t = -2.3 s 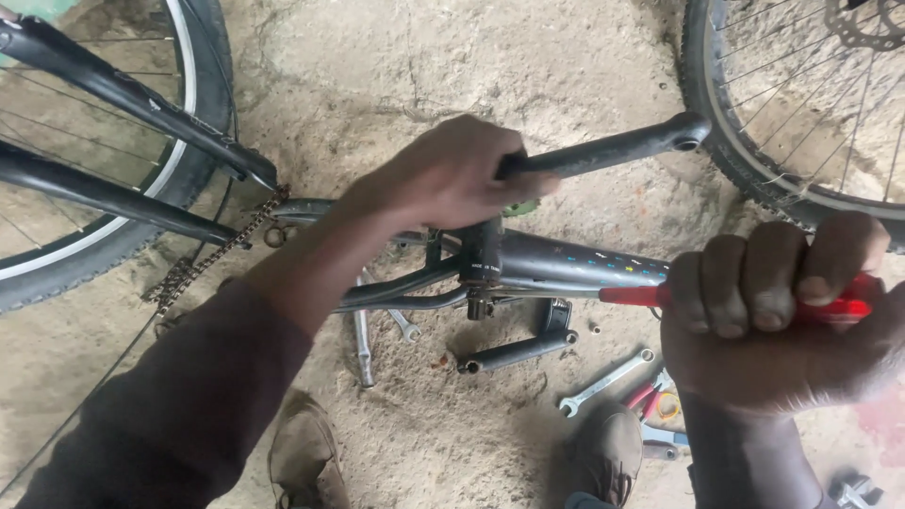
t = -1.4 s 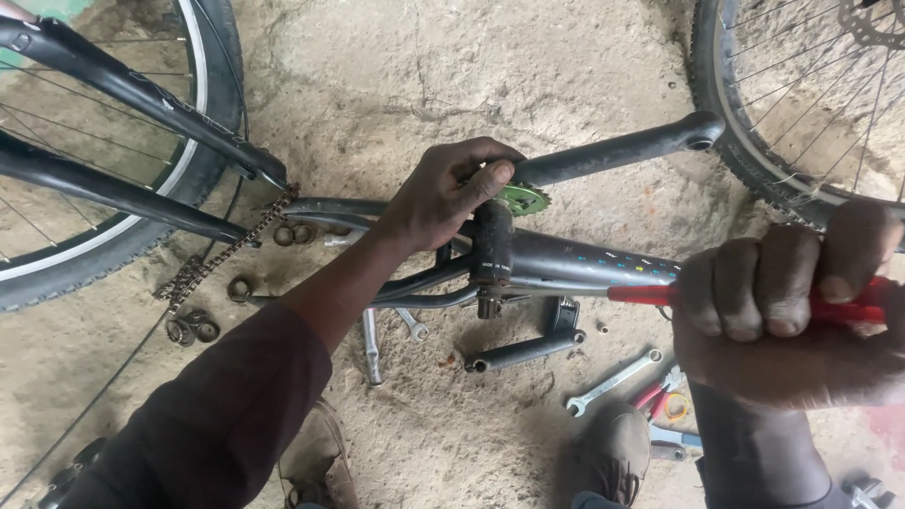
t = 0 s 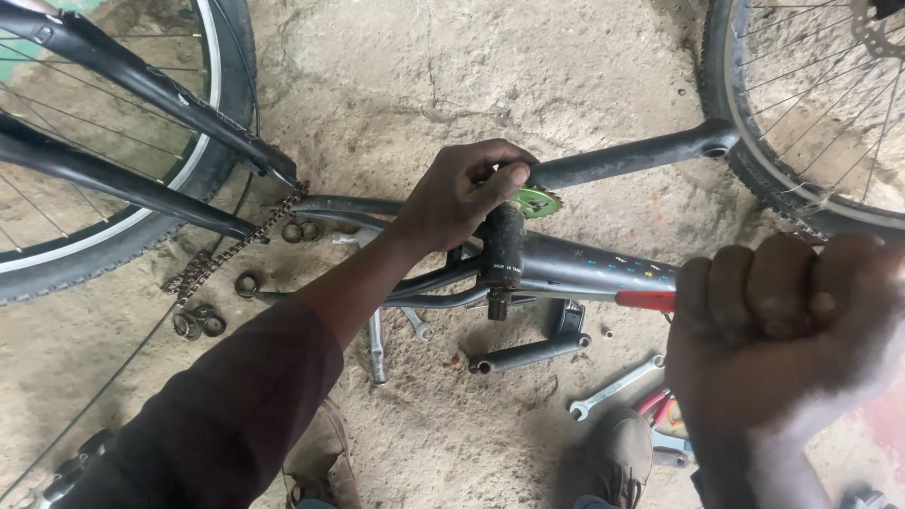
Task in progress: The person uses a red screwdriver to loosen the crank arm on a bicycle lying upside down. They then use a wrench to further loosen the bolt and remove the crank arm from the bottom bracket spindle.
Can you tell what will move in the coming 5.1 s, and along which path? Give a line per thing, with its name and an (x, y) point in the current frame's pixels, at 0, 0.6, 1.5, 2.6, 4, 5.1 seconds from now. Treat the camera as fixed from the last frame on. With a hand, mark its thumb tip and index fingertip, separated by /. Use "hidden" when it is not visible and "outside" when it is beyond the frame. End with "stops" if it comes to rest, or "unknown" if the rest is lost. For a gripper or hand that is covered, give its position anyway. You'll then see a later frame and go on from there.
red-handled screwdriver: (659, 301) (660, 286) (662, 255) (700, 286) (689, 276) (407, 284)
black crank arm with green chainring: (601, 164) (594, 162) (600, 166) (579, 156) stops
black bicycle frame: (547, 263) (547, 263) (547, 263) (547, 263) (551, 250) (565, 258)
left hand: (521, 177)/(531, 178) (518, 178)/(527, 182) (520, 180)/(532, 180) (493, 321)/(494, 354) (521, 312)/(479, 247) (530, 322)/(479, 242)
right hand: (860, 245)/(833, 317) (862, 239)/(829, 294) (883, 203)/(801, 199) outside/(861, 274) (903, 275)/(859, 275) (378, 153)/(420, 176)

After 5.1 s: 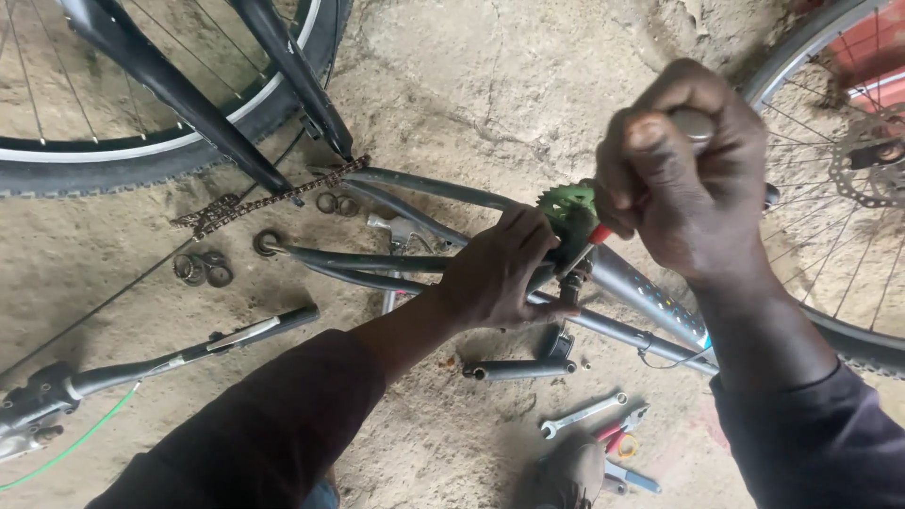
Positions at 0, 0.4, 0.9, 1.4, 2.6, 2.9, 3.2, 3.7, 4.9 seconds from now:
red-handled screwdriver: (602, 232) (783, 207) (648, 243) (753, 308) (750, 303) (744, 304) (730, 318) (730, 319) (723, 325)
black crank arm with green chainring: (568, 205) (568, 205) (573, 235) (569, 237) (549, 231) (551, 233) (550, 234) (547, 232) (524, 214)
black bicycle frame: (611, 271) (607, 276) (605, 282) (597, 283) stops
left hand: (578, 317)/(548, 241) (546, 219)/(530, 162) (584, 221)/(578, 175) (599, 222)/(608, 207) (614, 215)/(591, 222) (612, 220)/(593, 221) (609, 219)/(591, 222) (609, 218)/(591, 222) (567, 190)/(524, 213)
right hand: (643, 126)/(639, 154) (729, 194)/(749, 160) (625, 253)/(618, 239) (826, 344)/(879, 341) (899, 333)/(892, 350) (894, 308)/(889, 334) (889, 331)/(868, 359) outside/(857, 348) (896, 303)/(855, 352)

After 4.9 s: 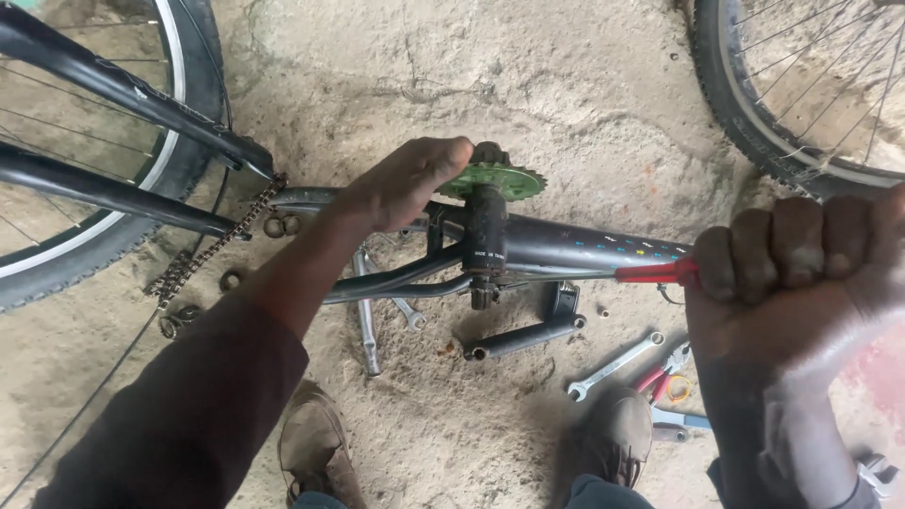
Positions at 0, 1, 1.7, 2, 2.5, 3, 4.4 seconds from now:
red-handled screwdriver: (667, 273) (667, 286) (646, 277) (652, 285) (654, 278) (648, 273) (649, 267)
black crank arm with green chainring: (484, 170) (499, 184) (433, 171) (430, 170) (410, 160) (407, 155) (421, 123)
left hand: (448, 155)/(436, 186) (495, 167)/(441, 200) (402, 171)/(411, 197) (411, 177)/(416, 194) (434, 170)/(377, 192) (444, 169)/(367, 181) (367, 14)/(372, 52)
right hand: (900, 193)/(848, 276) (838, 283)/(856, 318) (841, 288)/(830, 308) (781, 310)/(835, 335) (870, 227)/(821, 290) (798, 206)/(794, 269) (797, 201)/(792, 256)

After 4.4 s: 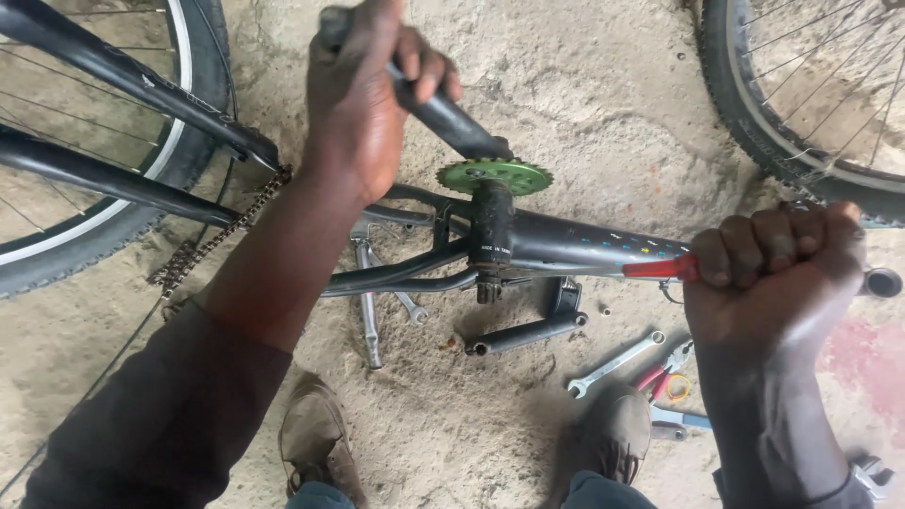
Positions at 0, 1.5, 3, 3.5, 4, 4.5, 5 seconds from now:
red-handled screwdriver: (667, 269) (695, 270) (635, 300) (608, 315) (621, 307) (621, 309) (659, 304)
black crank arm with green chainring: (441, 116) (457, 102) (448, 110) (470, 112) (591, 111) (588, 113) (579, 114)
left hand: (392, 2)/(395, 42) (404, 83)/(484, 111) (386, 80)/(478, 105) (416, 90)/(493, 112) (563, 144)/(545, 152) (544, 143)/(538, 131) (537, 148)/(493, 171)
right hand: (825, 206)/(818, 262) (868, 202)/(823, 230) (670, 325)/(673, 314) (640, 347)/(631, 314) (652, 335)/(646, 296) (673, 326)/(669, 292) (722, 318)/(749, 303)

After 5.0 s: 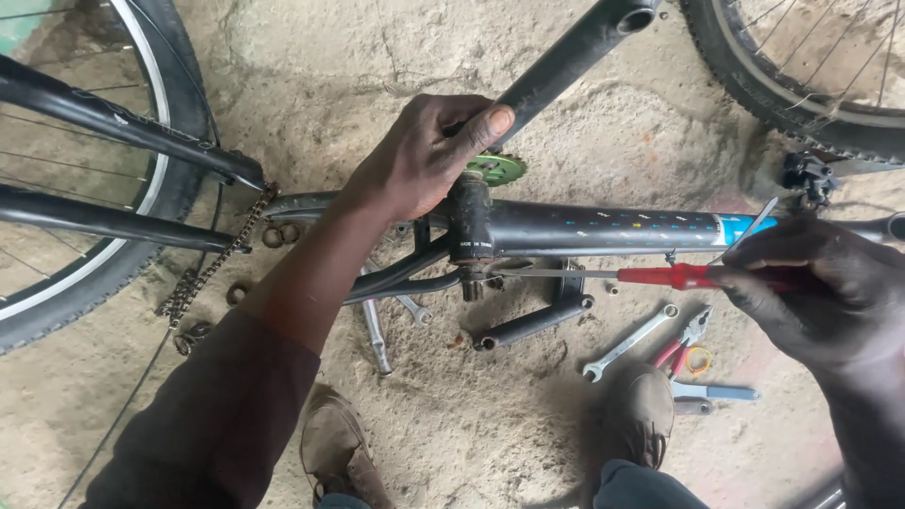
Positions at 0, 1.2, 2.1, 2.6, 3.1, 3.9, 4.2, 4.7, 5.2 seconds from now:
red-handled screwdriver: (651, 276) (658, 219) (649, 238) (651, 266) (651, 283) (485, 292) (445, 294) (468, 328) (468, 328)
left hand: (494, 130)/(461, 159) (496, 125)/(470, 161) (498, 128)/(469, 161) (501, 125)/(503, 122) (489, 121)/(502, 145) (463, 181)/(448, 126) (417, 257)/(381, 164) (418, 276)/(378, 177) (415, 283)/(384, 179)
right hand: (716, 284)/(742, 265) outside/(857, 198) outside/(843, 225) (848, 180)/(821, 268) (825, 304)/(822, 308) (464, 337)/(489, 326) (479, 326)/(474, 295) (419, 349)/(412, 327) (421, 327)/(419, 293)

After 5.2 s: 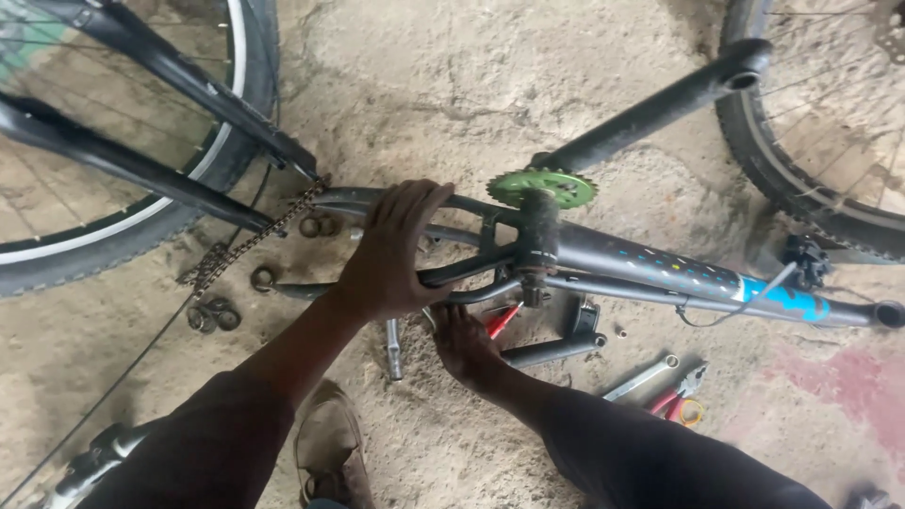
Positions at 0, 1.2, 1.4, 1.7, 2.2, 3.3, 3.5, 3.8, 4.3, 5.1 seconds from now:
large silver combination wrench: (428, 314) (656, 231) (555, 277) (539, 284) (581, 255) (549, 274) (535, 283) (528, 287) (624, 235) (673, 203)
left hand: (458, 286)/(454, 185) (518, 322)/(491, 162) (517, 326)/(492, 166) (515, 329)/(493, 169) stops
right hand: (433, 336)/(436, 303) (633, 279)/(599, 306) (576, 297)/(575, 328) (559, 296)/(557, 306) (562, 297)/(562, 321) (566, 295)/(564, 320) (555, 308)/(565, 329) (560, 310)/(567, 323) (623, 265)/(598, 306) (604, 265)/(589, 303)

